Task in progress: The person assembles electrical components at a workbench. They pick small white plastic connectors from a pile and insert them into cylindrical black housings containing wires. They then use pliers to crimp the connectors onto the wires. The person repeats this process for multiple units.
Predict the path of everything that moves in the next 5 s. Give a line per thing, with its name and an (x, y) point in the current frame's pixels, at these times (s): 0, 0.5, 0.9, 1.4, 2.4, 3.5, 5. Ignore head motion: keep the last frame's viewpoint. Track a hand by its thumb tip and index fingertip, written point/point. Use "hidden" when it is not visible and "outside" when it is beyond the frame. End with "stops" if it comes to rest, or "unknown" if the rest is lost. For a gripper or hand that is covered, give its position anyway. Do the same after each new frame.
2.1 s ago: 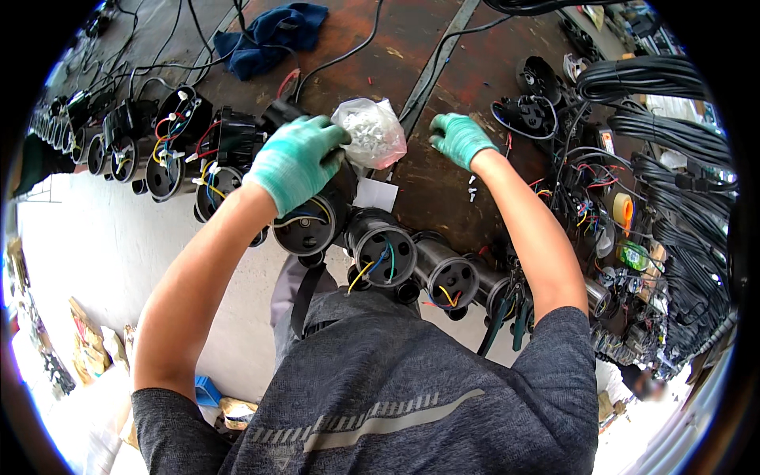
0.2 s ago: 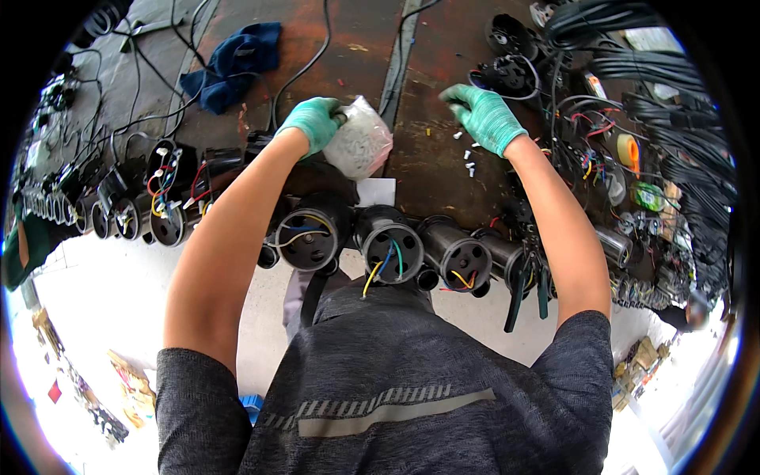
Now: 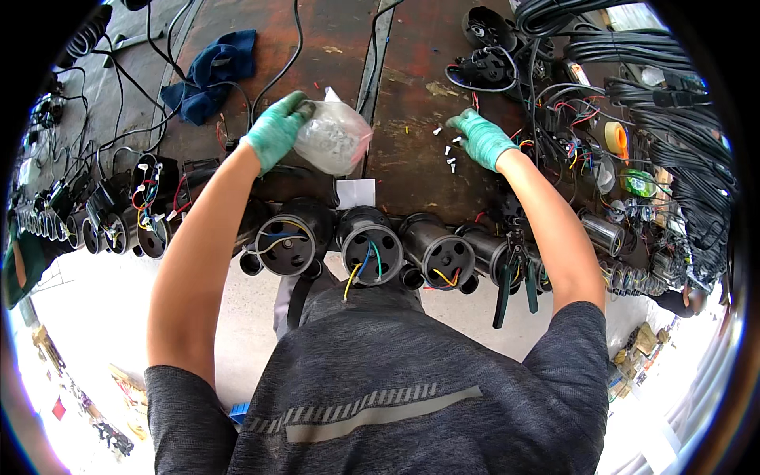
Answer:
clear plastic bag of white connectors: (332, 135) (284, 99) (390, 122) (404, 120) (408, 120) (441, 153) (441, 153)
black end cap with colored wires: (242, 157) (242, 157) (242, 157) (242, 157) (242, 157) (242, 157) (267, 78)
handful of small white connectors: (450, 152) (448, 158) (445, 162) (442, 160) (442, 98) hidden hidden
left hand: (309, 105)/(310, 97) (236, 69)/(247, 65) (356, 84)/(362, 86) (356, 128)/(357, 111) (288, 197)/(284, 188) (292, 197)/(287, 190) (249, 64)/(255, 44)
right hand: (464, 140)/(449, 125) (457, 167)/(443, 146) (454, 166)/(444, 156) (453, 163)/(438, 149) (443, 99)/(433, 91) (439, 144)/(437, 136) (388, 271)/(388, 252)

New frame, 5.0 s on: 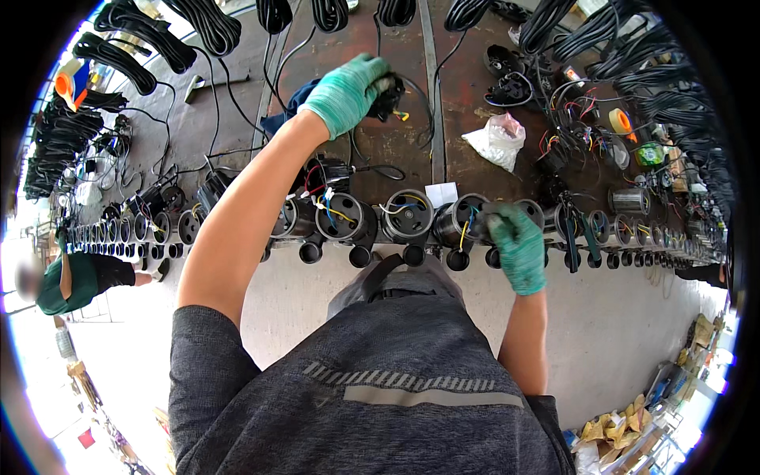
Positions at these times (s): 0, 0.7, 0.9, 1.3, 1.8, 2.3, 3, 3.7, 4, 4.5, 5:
black end cap with colored wires: (385, 97) (434, 193) (423, 201) (408, 202) (419, 197) (411, 195) (419, 199) (420, 196) (422, 199) (421, 201) (419, 204)
left hand: (386, 80)/(384, 70) (394, 165)/(394, 156) (378, 191)/(378, 156) (411, 234)/(416, 186) (398, 207)/(407, 182) (405, 199)/(410, 178) (401, 198)/(410, 179) (404, 199)/(412, 179) (410, 202)/(416, 182) (407, 200)/(411, 179) (404, 200)/(413, 181)
right hand: (490, 222)/(487, 209) (440, 231)/(447, 218) (436, 230)/(435, 220) (426, 242)/(420, 224) (423, 191)/(439, 178) (417, 200)/(423, 203) (434, 157)/(440, 169) (433, 181)/(428, 170) (453, 161)/(448, 163) (447, 230)/(440, 235) (437, 239)/(437, 256)

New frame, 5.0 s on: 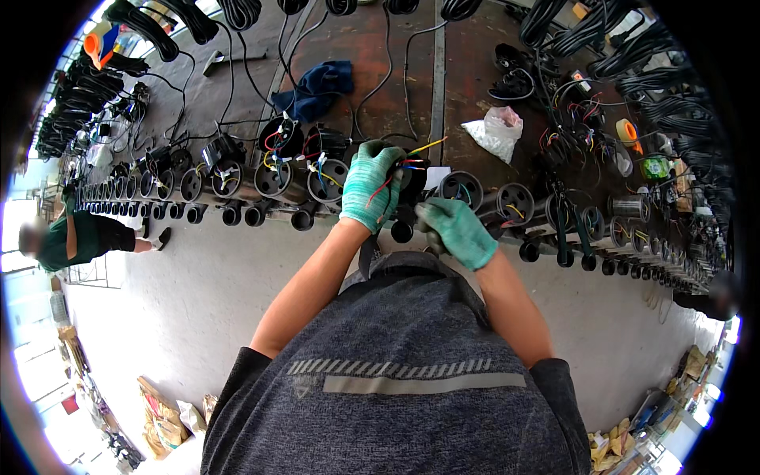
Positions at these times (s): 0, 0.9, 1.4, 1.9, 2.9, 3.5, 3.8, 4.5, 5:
left hand: (393, 173)/(402, 154) (384, 197)/(397, 162) (380, 204)/(403, 196) (394, 197)/(407, 181) (404, 198)/(414, 185) stops
right hand: (419, 207)/(419, 226) (451, 234)/(461, 218) (419, 216)/(425, 211) (420, 218)/(424, 209) (421, 201)/(427, 192) (419, 195)/(420, 200) (432, 197)/(433, 184) (429, 202)/(424, 187) (435, 203)/(429, 184)

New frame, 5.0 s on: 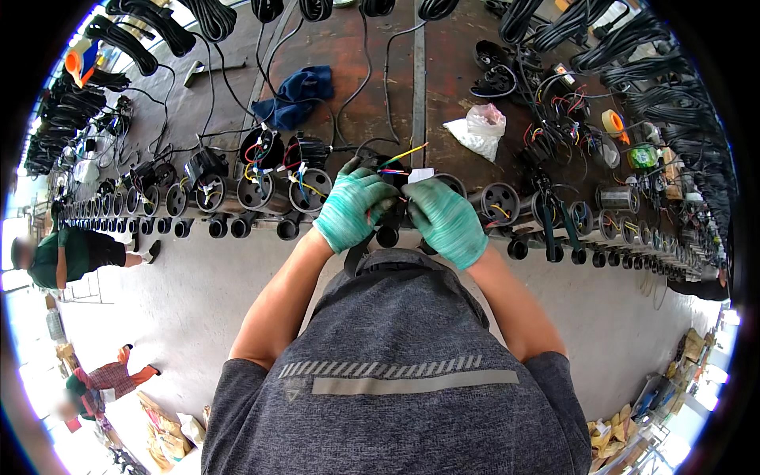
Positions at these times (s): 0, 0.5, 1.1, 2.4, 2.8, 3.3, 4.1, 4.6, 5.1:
clear plastic bag of white connectors: (477, 131) (477, 131) (452, 148) (464, 147) stops
green-handled crimping pliers: (549, 205) (549, 205) (549, 205) (549, 205) (549, 205) (549, 205) (479, 228) (414, 220) (411, 217)
small white crimp connector: hidden hidden hidden (416, 195) (412, 196) (408, 197) (401, 197) hidden hidden
right hand: (417, 208)/(410, 189) (448, 150)/(445, 144) (471, 162)/(466, 158) (419, 207)/(425, 203) (415, 207)/(421, 199) (399, 207)/(403, 207) (475, 246)/(488, 203) (422, 247)/(424, 200) (417, 242)/(420, 199)

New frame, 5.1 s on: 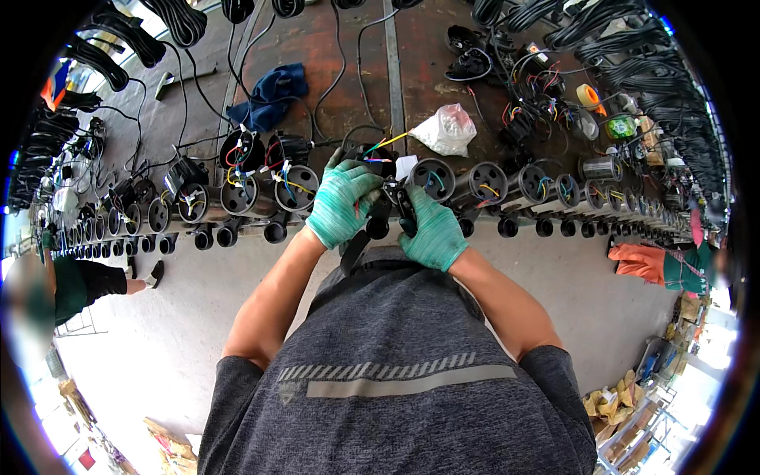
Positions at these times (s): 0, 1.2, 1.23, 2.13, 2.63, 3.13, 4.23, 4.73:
green-handled crimping pliers: (401, 204) (531, 176) stops
left hand: (374, 193)/(380, 182) (346, 194)/(359, 174) (346, 193)/(358, 175) (353, 187)/(364, 180) (359, 179)/(369, 167) (359, 197)/(374, 180) (364, 181)/(370, 165) (368, 181)/(376, 168)
right hand: (408, 230)/(406, 186) (466, 173)/(465, 153) (451, 175)/(449, 156) (399, 164)/(393, 172) (391, 185)/(390, 176) (390, 181)/(388, 178) (391, 190)/(390, 179) (388, 183)/(388, 173)

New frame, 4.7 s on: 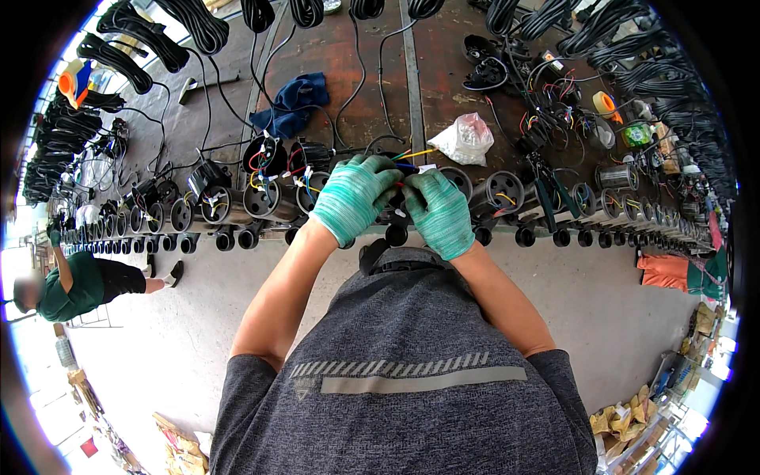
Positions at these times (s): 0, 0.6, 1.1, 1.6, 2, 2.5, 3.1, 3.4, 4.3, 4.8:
right hand: (408, 190)/(408, 181) (420, 193)/(416, 175) (420, 185)/(415, 183) (420, 185)/(411, 187) (413, 188)/(409, 177) (473, 131)/(467, 124) (468, 134)/(467, 132) (475, 127)/(473, 128) (427, 185)/(426, 176) (413, 185)/(411, 179)

